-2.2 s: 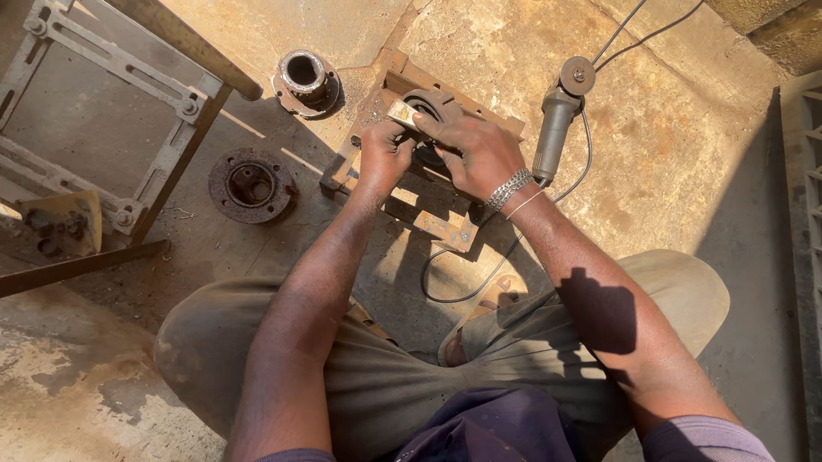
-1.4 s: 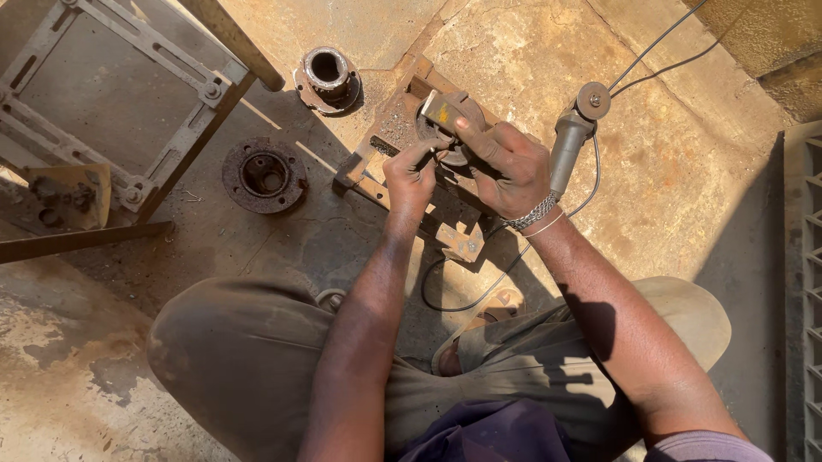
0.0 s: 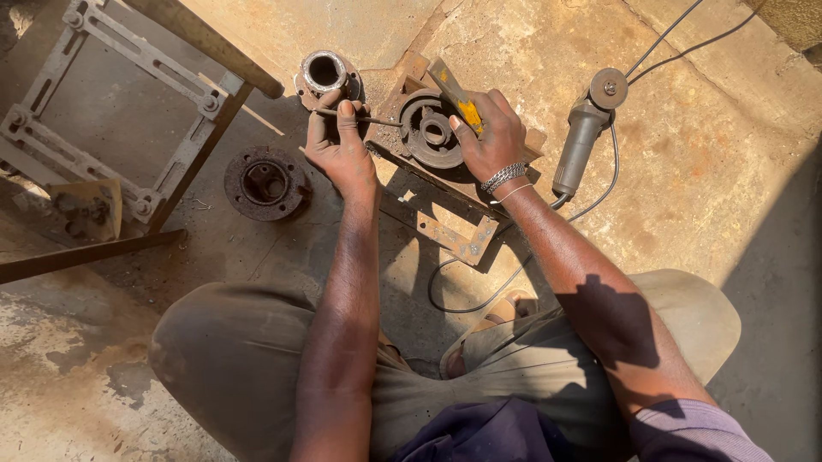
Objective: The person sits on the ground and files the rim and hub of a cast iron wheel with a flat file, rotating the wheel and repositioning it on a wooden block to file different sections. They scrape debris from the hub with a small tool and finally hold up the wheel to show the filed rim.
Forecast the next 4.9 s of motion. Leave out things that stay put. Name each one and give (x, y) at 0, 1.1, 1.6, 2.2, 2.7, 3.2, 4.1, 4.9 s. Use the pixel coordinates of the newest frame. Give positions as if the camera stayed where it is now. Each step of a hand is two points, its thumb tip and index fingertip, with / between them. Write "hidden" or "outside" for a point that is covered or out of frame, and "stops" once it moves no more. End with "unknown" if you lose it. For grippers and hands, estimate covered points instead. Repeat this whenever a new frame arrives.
round cast iron wheel: (434, 131) (442, 149) (440, 137) (438, 147) (433, 140) (434, 141) (438, 140) (458, 142)
flat metal file with yellow paint: (460, 100) (437, 129) (457, 120) (447, 120) (459, 118) (460, 119) (484, 117) (513, 96)
thin pointed metal rod: (360, 118) (379, 124) (393, 128) (365, 97) (320, 122) (342, 150) (376, 77) (444, 126)
left hand: (342, 103)/(340, 92) (372, 105)/(369, 92) (389, 109)/(387, 98) (375, 100)/(378, 85) (292, 95)/(290, 75) (408, 132)/(408, 102) (386, 59)/(392, 39) (446, 140)/(454, 120)
right hand: (453, 122)/(465, 101) (444, 150)/(445, 120) (448, 143)/(466, 121) (450, 153)/(458, 128) (441, 144)/(467, 126) (440, 145)/(470, 125) (456, 132)/(486, 138) (496, 127)/(518, 78)

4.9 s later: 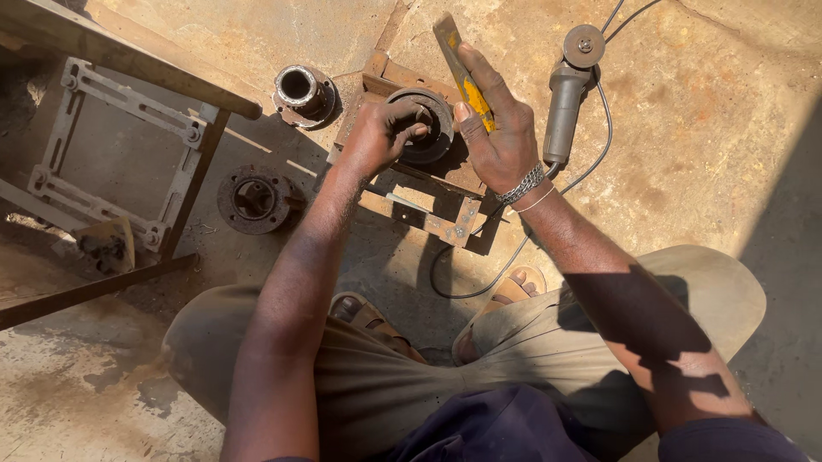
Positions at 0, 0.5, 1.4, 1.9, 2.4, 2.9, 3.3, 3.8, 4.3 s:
flat metal file with yellow paint: (465, 74) (459, 108) (443, 107) (432, 114) (474, 68) (451, 92) (469, 61) (455, 100) (448, 109)
thin pointed metal rod: (419, 117) (428, 127) (419, 122) (417, 120) (416, 119) (425, 122) (426, 123) (430, 128) (436, 128)
left hand: (423, 130)/(426, 109) (429, 136)/(436, 118) (414, 131)/(426, 112) (415, 134)/(426, 110) (418, 130)/(421, 112) (433, 136)/(435, 117) (432, 137)/(429, 124) (437, 139)/(437, 127) (444, 141)/(443, 133)
right hand: (456, 108)/(466, 55) (454, 129)/(451, 84) (442, 133)/(436, 86) (439, 130)/(432, 87) (458, 107)/(471, 52) (449, 120)/(437, 72) (453, 100)/(458, 40) (454, 129)/(444, 78) (470, 137)/(448, 91)

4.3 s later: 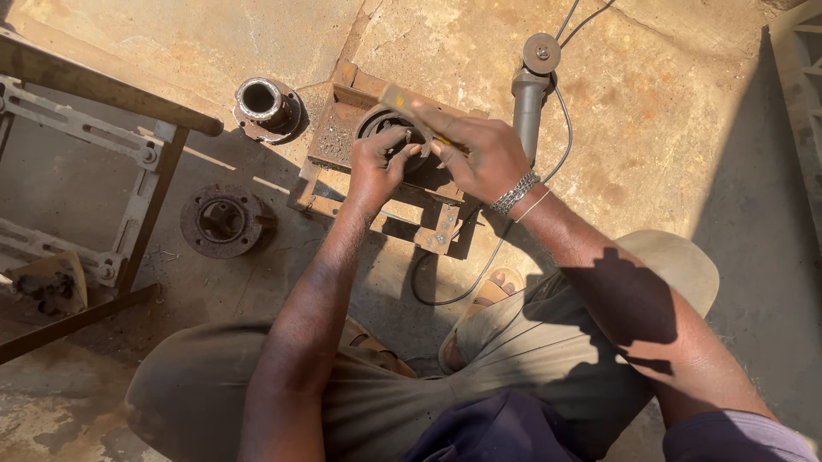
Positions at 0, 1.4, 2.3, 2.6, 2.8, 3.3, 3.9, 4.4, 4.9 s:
flat metal file with yellow paint: (421, 118) (442, 73) (408, 136) (406, 151) (430, 137) (403, 153) (400, 163) (434, 139) (402, 153)
thin pointed metal rod: (407, 137) (392, 138) (386, 145) (385, 149) (385, 152) hidden hidden (388, 157) (385, 159)
left hand: (416, 150)/(414, 141) (395, 148)/(394, 132) (387, 154)/(391, 140) (381, 162)/(396, 145) (384, 161)/(392, 146) (383, 166)/(392, 153) (383, 171)/(399, 154) (379, 168)/(396, 154) (387, 168)/(398, 153)
right hand: (445, 145)/(421, 101) (431, 120)/(429, 73) (424, 158)/(436, 135) (422, 172)/(434, 156) (417, 160)/(429, 137) (426, 174)/(432, 143) (418, 184)/(431, 162) (417, 169)/(433, 140) (421, 176)/(428, 142)

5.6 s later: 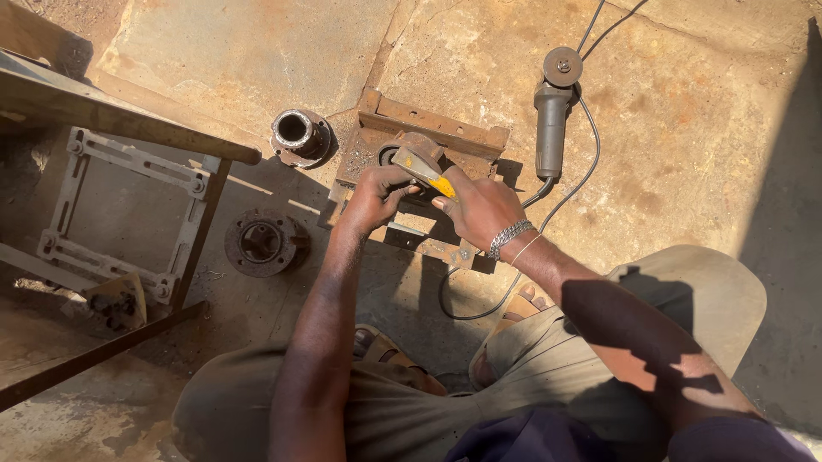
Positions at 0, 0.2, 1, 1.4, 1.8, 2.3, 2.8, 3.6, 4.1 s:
round cast iron wheel: (411, 164) (411, 164) (411, 164) (411, 164) (412, 170) (426, 168) (444, 184) (443, 157) (437, 151)
flat metal file with yellow paint: (425, 173) (431, 176) (411, 173) (418, 154) (395, 137) (431, 132) (492, 272) (539, 107) (555, 103)
thin pointed metal rod: (407, 180) (406, 181) (402, 180) (400, 179) (290, 180) (373, 185) (443, 248) (409, 207) (395, 203)
left hand: (415, 189)/(424, 179) (409, 186)/(418, 177) (411, 186)/(416, 179) (405, 183)/(412, 174) (303, 178)/(313, 161) (390, 186)/(388, 185) (380, 177)/(433, 165) (431, 188)/(431, 152) (419, 202)/(422, 135)
right hand: (434, 200)/(447, 168) (427, 201)/(438, 171) (429, 203)/(434, 165) (428, 188)/(440, 162) (403, 167)/(416, 135) (433, 154)/(442, 137) (491, 249)/(509, 219) (528, 149)/(513, 155) (549, 135)/(527, 148)

